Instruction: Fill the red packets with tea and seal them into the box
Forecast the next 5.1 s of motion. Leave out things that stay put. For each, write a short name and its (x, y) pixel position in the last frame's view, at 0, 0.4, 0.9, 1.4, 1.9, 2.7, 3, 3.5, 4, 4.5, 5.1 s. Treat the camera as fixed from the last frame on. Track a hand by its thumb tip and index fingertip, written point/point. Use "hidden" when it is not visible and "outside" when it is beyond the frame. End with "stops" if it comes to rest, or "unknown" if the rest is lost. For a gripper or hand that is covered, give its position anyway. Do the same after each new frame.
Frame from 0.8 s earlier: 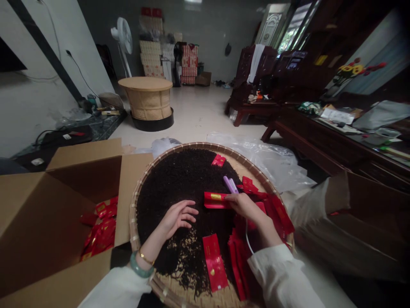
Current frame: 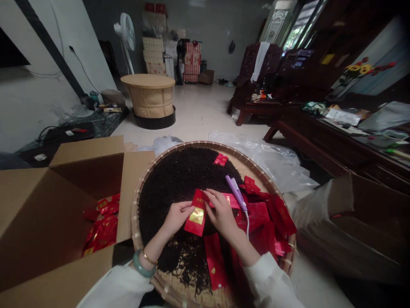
red tea packet with gold label: (197, 213) (196, 215) (194, 219) (194, 228) (190, 232) (199, 228) (199, 228) (200, 227) (191, 229) (183, 214) (180, 211)
left hand: (197, 208)/(198, 203) (197, 210)/(198, 204) (198, 206)/(200, 209) (203, 215)/(205, 217) (204, 214)/(206, 223) (203, 220)/(210, 216) (204, 225)/(211, 219) (203, 218)/(209, 220) (199, 213)/(204, 221) (179, 191)/(194, 203) (174, 189)/(190, 198)
right hand: (207, 202)/(201, 192) (207, 200)/(203, 192) (205, 206)/(206, 212) (205, 218)/(206, 223) (196, 226)/(199, 235) (205, 222)/(198, 233) (204, 228)/(209, 243) (207, 221)/(204, 237) (202, 210)/(196, 225) (217, 232)/(207, 207) (191, 237)/(188, 203)

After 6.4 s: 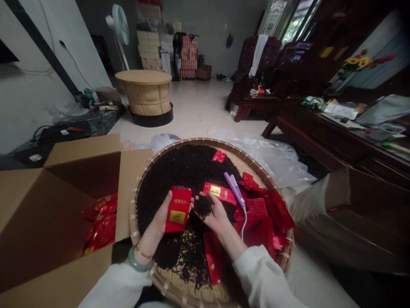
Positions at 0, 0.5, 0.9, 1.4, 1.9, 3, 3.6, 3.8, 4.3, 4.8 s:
red tea packet with gold label: (178, 210) (190, 213) (188, 212) (188, 208) (189, 208) (178, 210) (179, 211) (179, 211) (182, 215) (184, 214)
handful of dark tea leaves: (203, 205) (211, 190) (199, 195) (194, 198) hidden hidden hidden hidden hidden hidden
left hand: (174, 189)/(190, 193) (191, 206)/(197, 195) (191, 209)/(193, 189) (190, 206)/(187, 184) (193, 214)/(188, 185) (170, 187)/(187, 199) (170, 188)/(188, 199) (171, 188)/(187, 200) (181, 201)/(188, 191) (182, 212)/(188, 186)
right hand: (207, 192)/(202, 193) (220, 174)/(210, 178) (207, 179)/(191, 184) (199, 199)/(189, 195) (196, 202)/(189, 198) (179, 188)/(176, 176) (195, 196)/(188, 196) (197, 195)/(192, 192) (193, 199)/(183, 191) (199, 190)/(189, 189)

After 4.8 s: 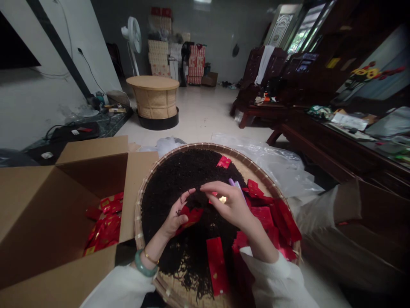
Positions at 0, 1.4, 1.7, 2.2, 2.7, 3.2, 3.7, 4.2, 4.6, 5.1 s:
red tea packet with gold label: (189, 218) (193, 219) (201, 210) (199, 218) (196, 225) (199, 227) (206, 223) (199, 223) (191, 229) (189, 228)
left hand: (188, 216)/(194, 190) (185, 208)/(202, 223) (199, 222)/(206, 216) (207, 236)/(205, 224) (205, 230)/(209, 224) (203, 226)/(205, 226) (209, 243)/(209, 228) (195, 207)/(206, 222) (181, 226)/(201, 217) (175, 222)/(193, 218)
right hand: (206, 194)/(196, 193) (196, 224)/(199, 220) (203, 197)/(210, 210) (198, 209)/(204, 216) (214, 229)/(219, 238) (214, 234)/(221, 239) (219, 219)/(213, 221) (208, 213)/(206, 215) (214, 193)/(210, 189) (195, 241)/(189, 215)

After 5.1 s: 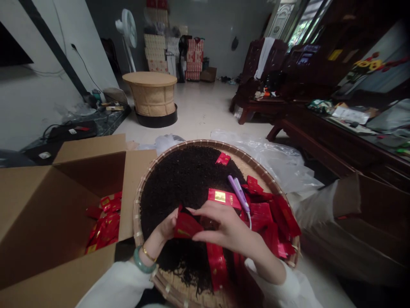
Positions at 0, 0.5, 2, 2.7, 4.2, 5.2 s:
red tea packet with gold label: (186, 226) (193, 219) (196, 222) (193, 219) (193, 227) (195, 228)
purple heat sealer: (239, 193) (239, 193) (239, 193) (235, 184) (202, 207) (201, 205)
left hand: (173, 221)/(191, 216) (197, 206)/(202, 206) (200, 205)/(202, 211) (203, 216)/(201, 206) (204, 225)/(205, 216) (206, 228)/(206, 220)
right hand: (192, 240)/(187, 213) (196, 199)/(202, 203) (199, 198)/(202, 203) (229, 184)/(237, 178) (196, 211)/(194, 207) (197, 210)/(196, 208)

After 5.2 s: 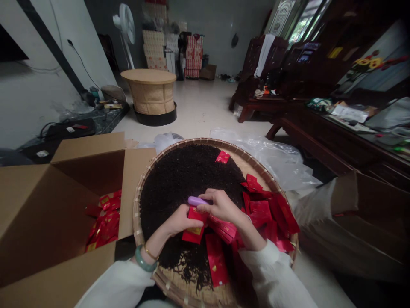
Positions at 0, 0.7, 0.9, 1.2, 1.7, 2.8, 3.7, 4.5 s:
purple heat sealer: (202, 204) (202, 197) (202, 197) (201, 198) (201, 197) (201, 198) (230, 202) (230, 202)
left hand: (206, 226)/(206, 218) (193, 195)/(202, 209) (193, 196)/(201, 208) (194, 199)/(200, 210) (195, 199)/(202, 212) (197, 200)/(198, 206) (194, 200)/(192, 202) (191, 197)/(193, 201)
right hand: (197, 208)/(196, 206) (198, 200)/(196, 199) (198, 201)/(196, 196) (197, 202)/(194, 196) (197, 200)/(194, 197) (196, 202)/(194, 199) (196, 200)/(196, 206) (198, 203)/(200, 209)

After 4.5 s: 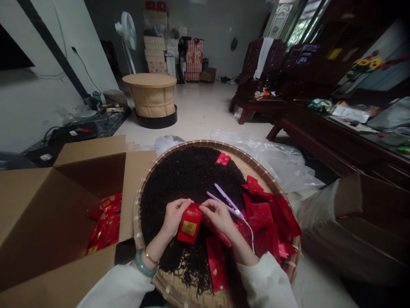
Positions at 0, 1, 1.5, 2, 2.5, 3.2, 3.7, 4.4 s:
red tea packet with gold label: (190, 223) (57, 249) hidden hidden hidden hidden hidden hidden
red tea packet with gold label: (218, 232) (207, 224) (202, 221) (200, 209) (198, 208) (201, 211) (195, 217) (193, 218)
left hand: (191, 199)/(193, 203) (187, 200)/(189, 197) (200, 226)/(204, 217) (199, 211)/(200, 216) (197, 211)/(199, 213) (195, 206)/(201, 215) (202, 206)/(206, 208) (197, 209)/(197, 214)

